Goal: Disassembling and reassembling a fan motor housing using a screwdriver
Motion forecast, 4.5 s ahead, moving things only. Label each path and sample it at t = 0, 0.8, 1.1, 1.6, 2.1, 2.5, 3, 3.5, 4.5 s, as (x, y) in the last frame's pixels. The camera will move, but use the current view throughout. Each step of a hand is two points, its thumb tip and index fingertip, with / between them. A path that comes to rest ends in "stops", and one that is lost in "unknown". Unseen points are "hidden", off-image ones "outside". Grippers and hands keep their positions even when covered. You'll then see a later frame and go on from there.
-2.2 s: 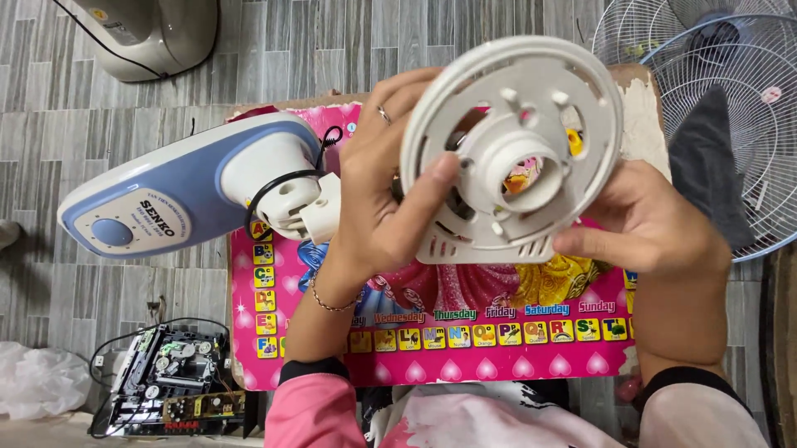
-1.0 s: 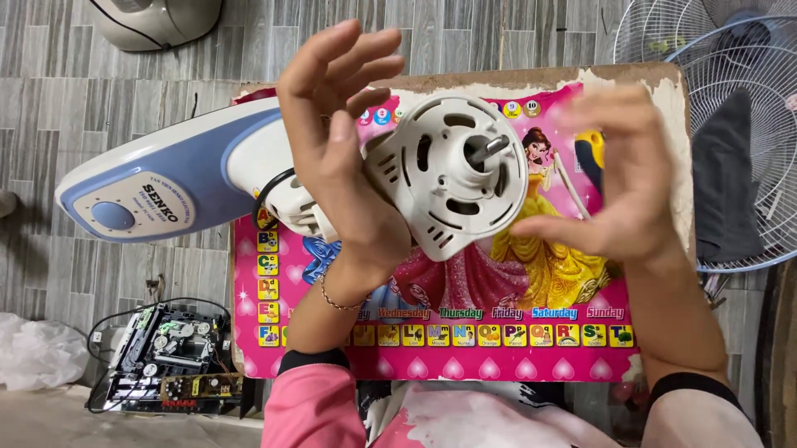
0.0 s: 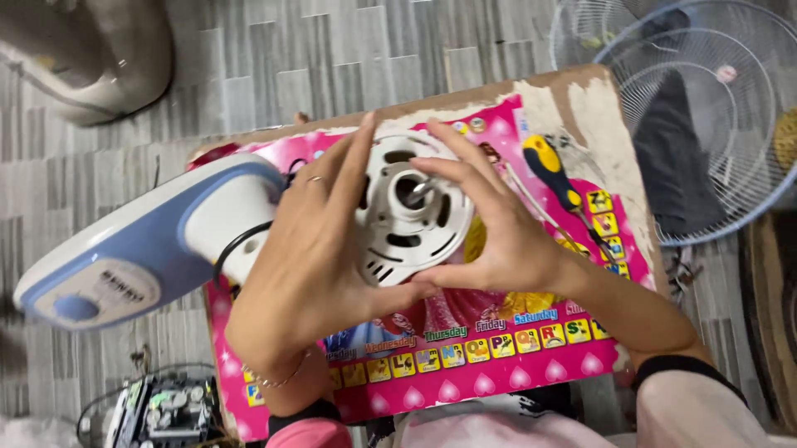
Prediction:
small silver screw: hidden hidden (549, 145) (474, 169) (448, 186) (445, 183) (462, 187) (447, 185) (445, 185)
left hand: (420, 291)/(367, 121) (416, 282)/(391, 132) (414, 287)/(401, 139) (419, 281)/(402, 150) (419, 263)/(409, 160) (420, 261)/(408, 173) (430, 267)/(403, 170) stops
right hand: (424, 279)/(413, 164) (570, 151)/(559, 141) (567, 149)/(566, 145) (477, 177)/(485, 161) (457, 202)/(457, 190) (460, 192)/(467, 156) (487, 199)/(492, 178) (454, 198)/(457, 181) (456, 193)/(458, 182)

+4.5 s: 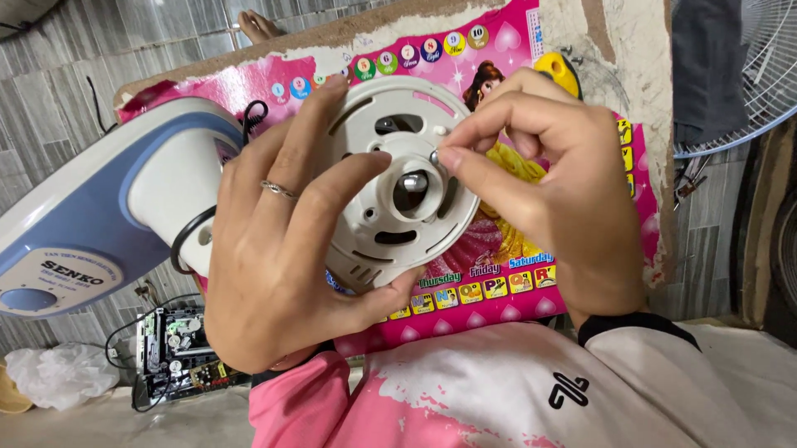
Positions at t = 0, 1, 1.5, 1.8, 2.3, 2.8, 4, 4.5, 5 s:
white round motor cover: (401, 182) (408, 187) (403, 186) (409, 188) (409, 193) (398, 211) (398, 220) (397, 228) (392, 231)
small silver screw: hidden hidden hidden (537, 31) (434, 227) (426, 242) (423, 253) (430, 242) (423, 249)
left hand: (418, 267)/(379, 158) (429, 280)/(370, 161) (429, 275)/(375, 165) (426, 276)/(381, 164) (427, 291)/(379, 164) (415, 302)/(367, 182) (421, 310)/(362, 186) (421, 310)/(356, 198) (418, 312)/(352, 200)
right hand: (451, 167)/(454, 153) (570, 51)/(562, 39) (580, 52)/(567, 26) (541, 44)/(565, 19) (459, 297)/(448, 275) (453, 315)/(439, 301) (463, 353)/(445, 310) (433, 257)/(455, 292) (435, 281)/(435, 309)

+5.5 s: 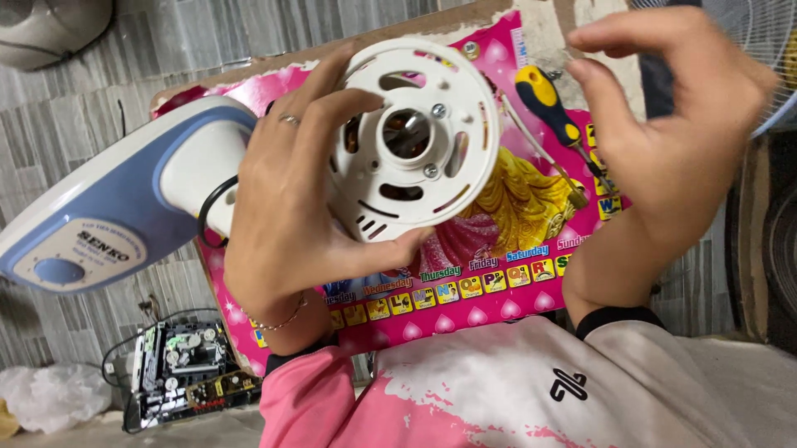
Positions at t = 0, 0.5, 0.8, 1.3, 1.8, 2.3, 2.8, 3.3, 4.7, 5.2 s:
white round motor cover: (408, 137) (415, 146) (406, 154) (389, 151) (374, 157) (379, 163) (373, 148) (388, 153) (350, 136) (347, 132)
small silver screw: hidden hidden hidden (520, 18) (334, 115) (331, 116) (310, 124) stops
small silver screw: hidden hidden hidden hidden hidden hidden hidden (558, 70) hidden (339, 159)
left hand: (429, 230)/(371, 103) (424, 247)/(371, 112) (418, 255)/(367, 119) (411, 236)/(301, 47) (396, 239)/(288, 47) (399, 239)/(289, 49) (401, 235)/(295, 50) (408, 240)/(315, 60) (396, 230)/(291, 44) (391, 223)/(287, 45)
right hand: (571, 60)/(589, 37) (565, 76)/(562, 60) (562, 68)/(564, 53) (573, 22)/outside (402, 101)/(407, 90) (398, 101)/(390, 81) outside (568, 74)/(564, 61) (393, 159)/(398, 159) (369, 146)/(376, 155)

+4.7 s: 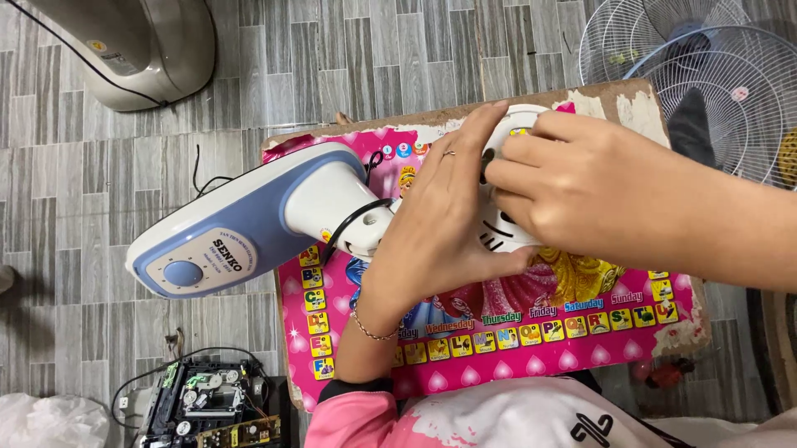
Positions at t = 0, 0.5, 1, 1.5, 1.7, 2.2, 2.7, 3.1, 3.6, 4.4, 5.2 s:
white round motor cover: (513, 174) (511, 171) (529, 179) (508, 185) (500, 192) (497, 194) (493, 191) (497, 192) (499, 190) (491, 189) (490, 189)
blue and white Senko fan body: (259, 218) (259, 218) (259, 218) (259, 218) (255, 215) (254, 209) (254, 213) (254, 211) (254, 210) (243, 211) (240, 212)
small silver screw: hidden (497, 190) (470, 204) stops
left hand: (522, 252)/(501, 110) (518, 246)/(499, 110) (528, 253)/(501, 111) (506, 259)/(488, 127) (508, 260)/(470, 143) (488, 283)/(431, 153) (481, 272)/(425, 162) (504, 284)/(425, 154) (521, 247)/(453, 138) (525, 261)/(447, 133) (493, 252)/(453, 134)
right hand: (535, 195)/(536, 196) (524, 183)/(529, 190) (587, 207)/(610, 122) (482, 252)/(567, 145) (490, 234)/(570, 151) (468, 254)/(548, 151) (467, 255)/(559, 156) (464, 259)/(552, 161) (500, 241)/(538, 164) (494, 258)/(527, 163) (520, 177)/(525, 162)

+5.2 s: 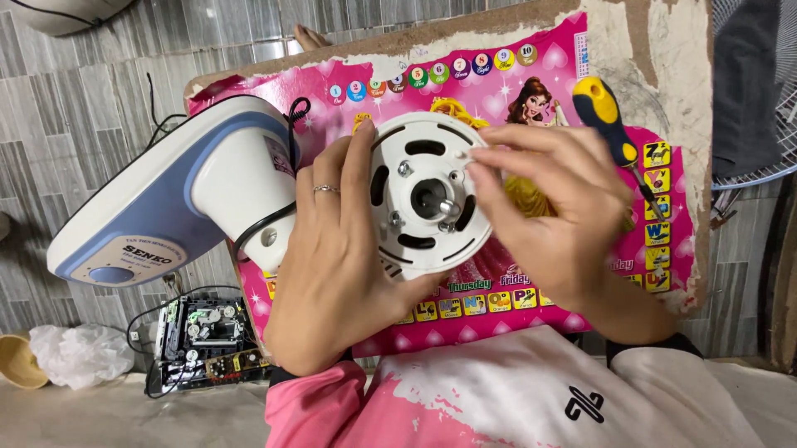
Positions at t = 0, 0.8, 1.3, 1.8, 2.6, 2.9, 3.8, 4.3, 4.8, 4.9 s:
white round motor cover: (430, 194) (433, 189) (433, 187) (430, 187) (429, 192) (424, 195) (417, 238) (417, 241) (430, 229) (433, 240)
small silver screw: (468, 157) (459, 177) (459, 174) stops
left hand: (440, 267)/(365, 125) (441, 271)/(373, 127) (450, 267)/(377, 125) (441, 266)/(375, 124) (442, 265)/(372, 123) (432, 264)/(359, 128) (460, 315)/(335, 161) (455, 311)/(341, 174) (461, 304)/(362, 160) (464, 309)/(364, 165)
right hand: (475, 171)/(479, 154) (471, 168)/(465, 160) (470, 174)/(464, 163) (476, 183)/(461, 168) (481, 181)/(473, 164) (496, 252)/(575, 135) (536, 222)/(553, 156) (519, 200)/(543, 159) (515, 219)/(550, 174) (509, 225)/(550, 175)

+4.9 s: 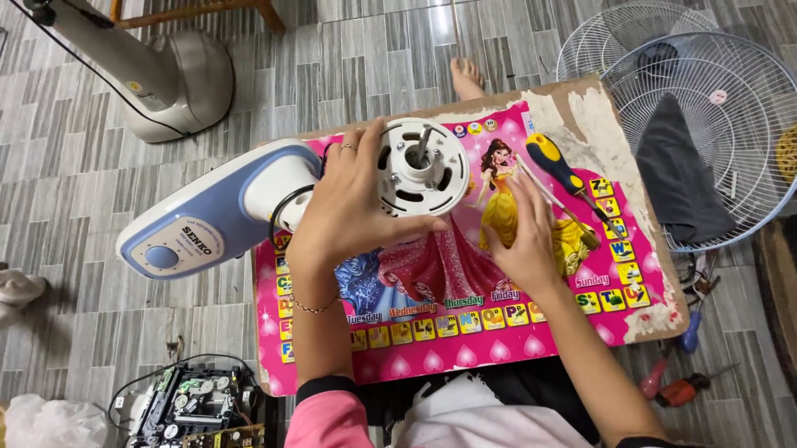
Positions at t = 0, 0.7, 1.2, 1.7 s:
right hand: (484, 224)/(506, 178) (572, 328)/(513, 323) (556, 348)/(510, 346) (511, 267)/(506, 250)

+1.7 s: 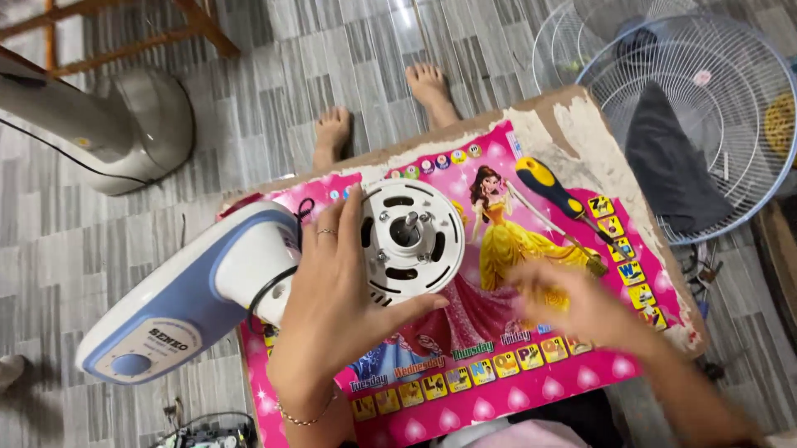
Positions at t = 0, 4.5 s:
yellow and black screwdriver: (557, 195) (535, 138)
left hand: (443, 303)/(356, 191) (426, 288)/(401, 201)
right hand: (524, 309)/(515, 290) (583, 103)/(565, 100)

